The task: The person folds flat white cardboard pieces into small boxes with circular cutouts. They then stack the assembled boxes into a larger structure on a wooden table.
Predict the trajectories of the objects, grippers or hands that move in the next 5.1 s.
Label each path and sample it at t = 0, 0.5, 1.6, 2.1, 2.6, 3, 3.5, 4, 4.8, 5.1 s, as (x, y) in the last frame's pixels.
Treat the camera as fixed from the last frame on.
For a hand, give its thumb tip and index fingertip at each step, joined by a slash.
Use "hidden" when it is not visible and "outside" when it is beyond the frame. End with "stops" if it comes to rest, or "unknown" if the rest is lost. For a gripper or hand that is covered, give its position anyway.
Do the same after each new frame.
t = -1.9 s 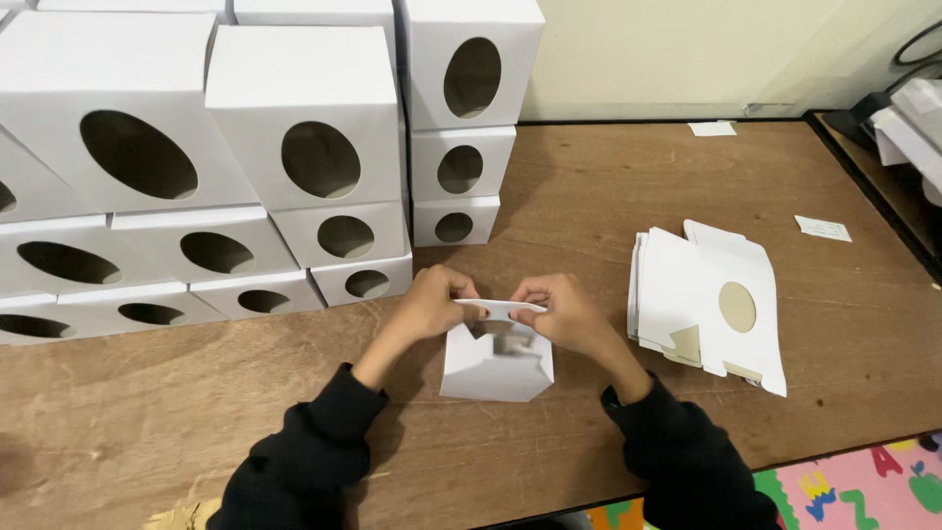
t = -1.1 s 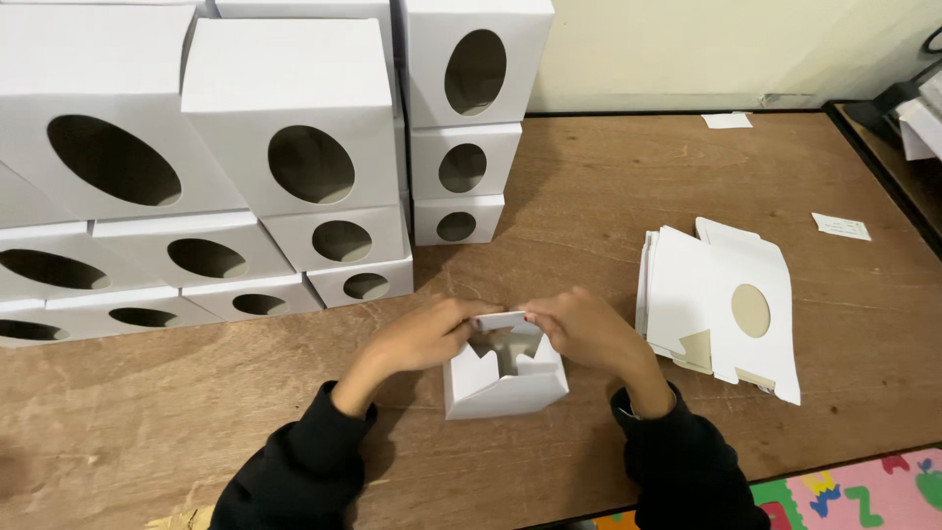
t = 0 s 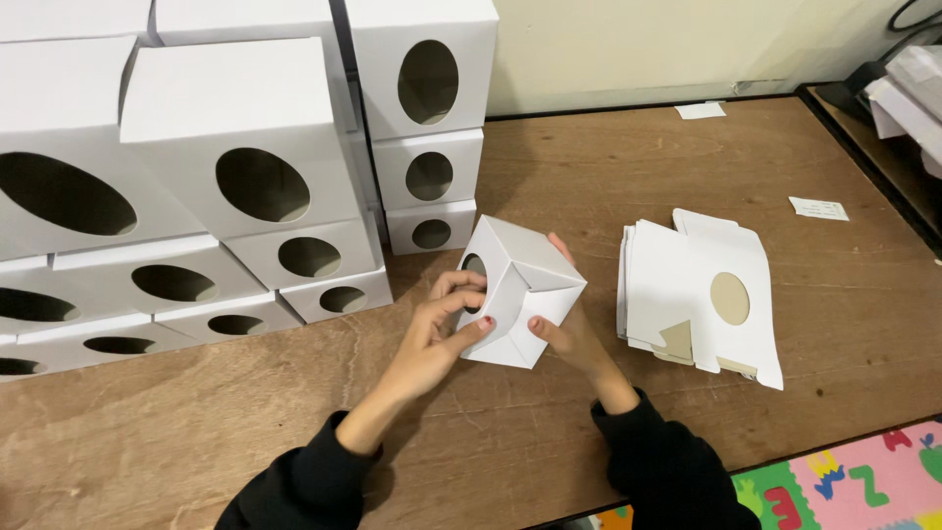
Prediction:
white cardboard box with oval cutout: (518, 290) (478, 291) (429, 253) stops
white cardboard box with oval cutout: (702, 296) (702, 296) (702, 296) (706, 285) (733, 283) (773, 253) (645, 323) (564, 213) (534, 326) (531, 401)
left hand: (490, 322)/(495, 313) (486, 342)/(491, 337) (518, 348)/(506, 339) (682, 342)/(642, 288) (692, 336)/(649, 283) (649, 348)/(718, 274) (480, 437)/(544, 222) (465, 250)/(471, 280) (493, 299)/(452, 214) (488, 385)/(479, 331)
right hand: (524, 322)/(553, 236) (552, 338)/(537, 251) (554, 294)/(567, 236) (693, 305)/(723, 312) (718, 287)/(750, 322) (722, 336)/(734, 278) (632, 372)/(489, 330) (665, 201)/(634, 204) (624, 299)/(559, 214) (578, 341)/(525, 327)

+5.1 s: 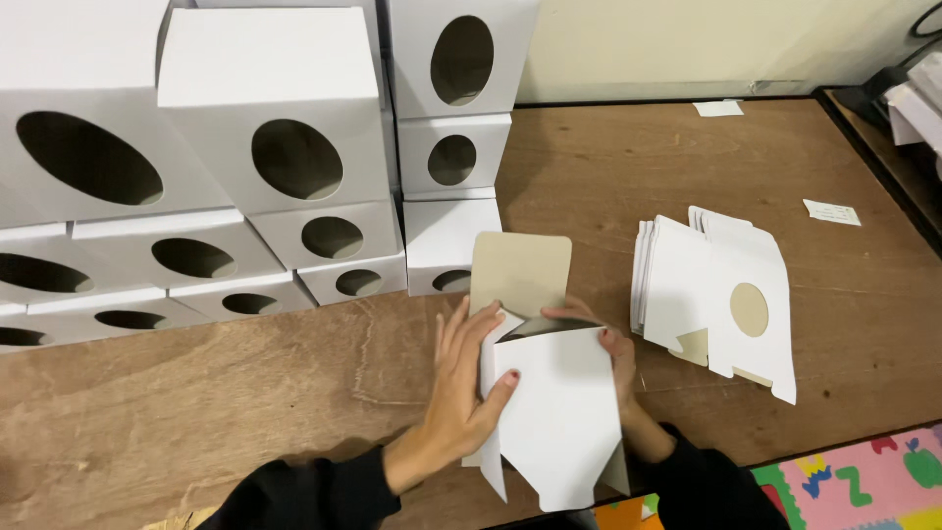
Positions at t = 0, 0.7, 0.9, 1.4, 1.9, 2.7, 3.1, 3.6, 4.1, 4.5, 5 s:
white cardboard box with oval cutout: (548, 390) (516, 411) (513, 421) (582, 414) (557, 361) (607, 303) (596, 290) (586, 352) (571, 358) (594, 360) (567, 242)
left hand: (512, 371)/(503, 318) (453, 313)/(450, 358) (454, 318)/(451, 365) (472, 235)/(516, 273) (530, 381)/(554, 324) (538, 276)/(575, 253) (561, 320)/(577, 298) (498, 263)/(561, 289) (541, 286)/(542, 297) (520, 295)/(561, 278) (579, 389)/(485, 165)
right hand: (601, 332)/(545, 316) (552, 309)/(556, 358) (559, 311)/(556, 363) (731, 482)/(694, 442) (731, 362)/(699, 298) (611, 255)/(592, 278) (576, 209)/(546, 273) (586, 289)/(570, 283) (580, 313)/(556, 310) (597, 281)/(570, 291) (728, 182)/(703, 157)

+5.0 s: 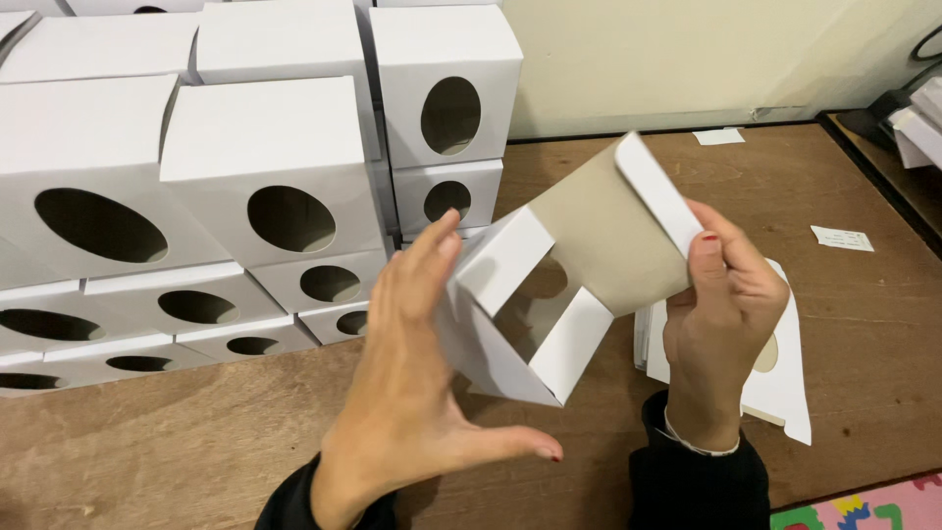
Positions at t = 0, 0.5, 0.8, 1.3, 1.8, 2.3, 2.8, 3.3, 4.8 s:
white cardboard box with oval cutout: (552, 294) (540, 324) (543, 399) (534, 370) (530, 360) (521, 370) (508, 356) (528, 257) (512, 391)
left hand: (562, 450)/(456, 239) (575, 421)/(499, 256) (545, 499)/(575, 307) (541, 465)/(556, 279) (555, 440)/(543, 265) (555, 453)/(566, 282) (523, 451)/(612, 342) (569, 400)/(469, 238) (472, 398)/(471, 350)
right hand: (709, 234)/(686, 206) (748, 385)/(647, 297) (652, 347)/(645, 317) (572, 317)/(556, 279) (558, 294)/(544, 270) (553, 399)/(516, 250) (559, 343)/(538, 262) (647, 340)/(627, 316) (545, 357)/(569, 379)

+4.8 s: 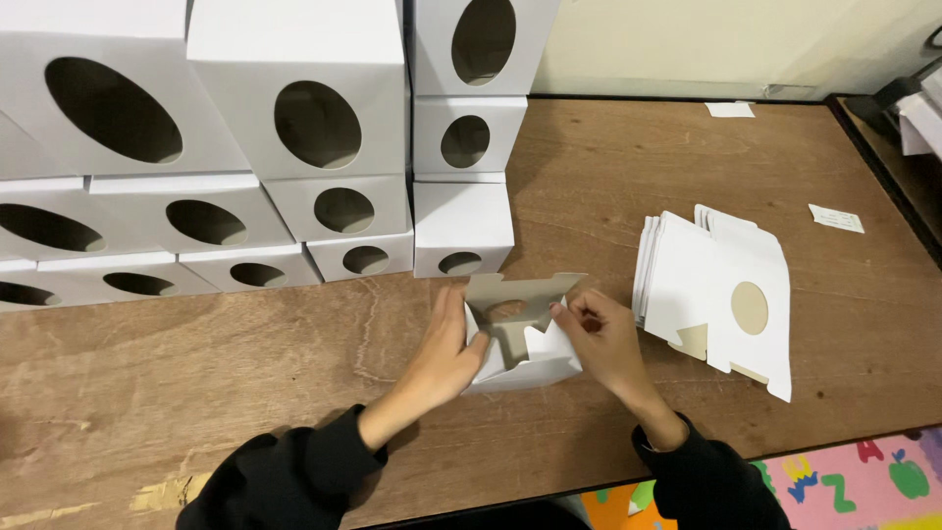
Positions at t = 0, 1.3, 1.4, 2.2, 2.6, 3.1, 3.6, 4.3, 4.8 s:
white cardboard box with oval cutout: (518, 336) (513, 349) (515, 346) (517, 343) (514, 344) (517, 352) (522, 356) (575, 286) (575, 285)
left hand: (480, 339)/(480, 293) (473, 390)/(441, 416) (473, 386)/(452, 406) (492, 324)/(502, 299) (485, 295)/(486, 294) (474, 322)/(493, 318) (475, 323)/(512, 310) (556, 304)/(541, 264) (555, 310)/(531, 246)
right hand: (553, 305)/(575, 328) (556, 369)/(601, 386) (555, 372)/(597, 389) (535, 322)/(524, 296) (529, 304)/(533, 305) (537, 312)/(559, 328) (550, 314)/(580, 329) (579, 355)/(614, 232) (581, 309)/(625, 228)

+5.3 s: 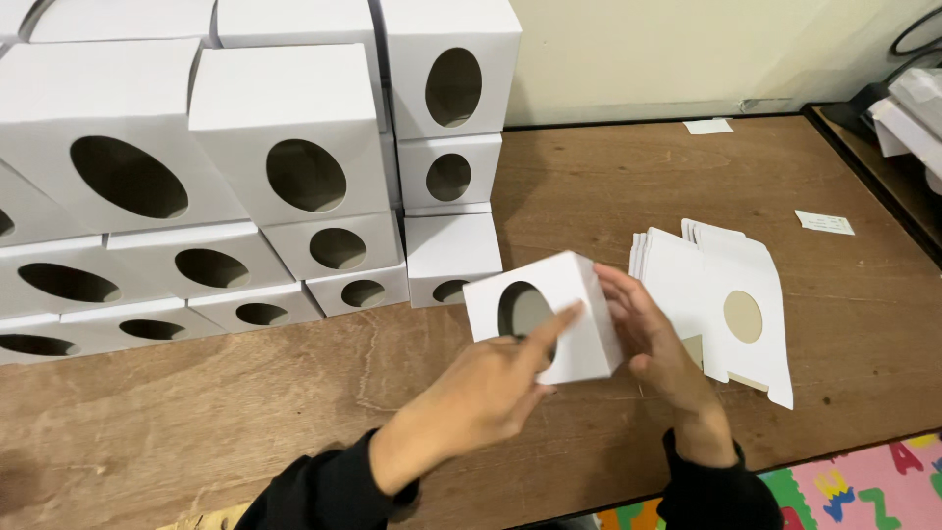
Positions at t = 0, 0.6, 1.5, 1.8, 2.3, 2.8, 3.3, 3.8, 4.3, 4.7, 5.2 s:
white cardboard box with oval cutout: (542, 318) (468, 214) stops
left hand: (541, 390)/(571, 309) (418, 293)/(408, 276) (415, 280)/(414, 274) (413, 279)/(411, 274) (415, 280)/(412, 274) (415, 281)/(414, 276) (414, 280)/(413, 278) (410, 275)/(408, 275) (387, 284)/(370, 271) (379, 282)/(360, 265) (369, 278)/(369, 274)
right hand: (636, 364)/(591, 271) (484, 271)/(527, 179) (484, 271)/(512, 181) (484, 276)/(507, 182) (491, 281)/(505, 183) (492, 279)/(495, 199) (487, 280)/(492, 227) (485, 277)/(492, 232) (487, 284)/(498, 240) stops

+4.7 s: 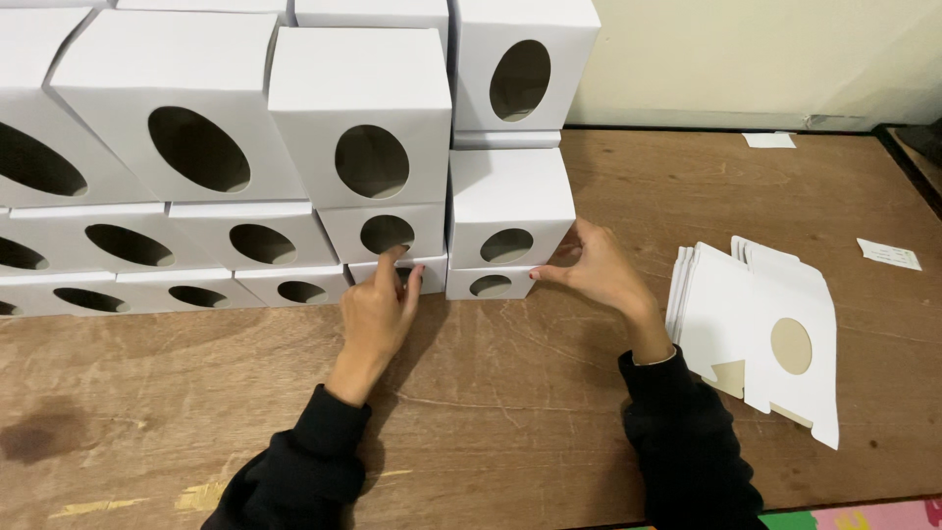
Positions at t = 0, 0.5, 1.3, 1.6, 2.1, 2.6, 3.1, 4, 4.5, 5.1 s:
flat white cardboard box blank: (758, 337) (758, 337) (758, 337) (758, 337) (758, 337) (758, 337) (758, 337) (758, 337) (768, 325) (812, 303)
left hand: (419, 272)/(402, 254) (409, 268)/(410, 263) (418, 271)/(401, 258) (444, 283)/(439, 270) (446, 282)/(446, 270) (446, 282)/(448, 268) (446, 284)/(445, 267) (489, 297)/(486, 280) (724, 340)/(691, 304) (738, 312)/(689, 267)
right hand: (530, 284)/(546, 242) (527, 282)/(545, 241) (527, 278)/(545, 244) (539, 279)/(550, 246) (553, 273)/(552, 238) (556, 275)/(555, 245) (560, 278)/(558, 250) (620, 282)/(620, 205) (837, 362)/(869, 360) (887, 349)/(917, 340)

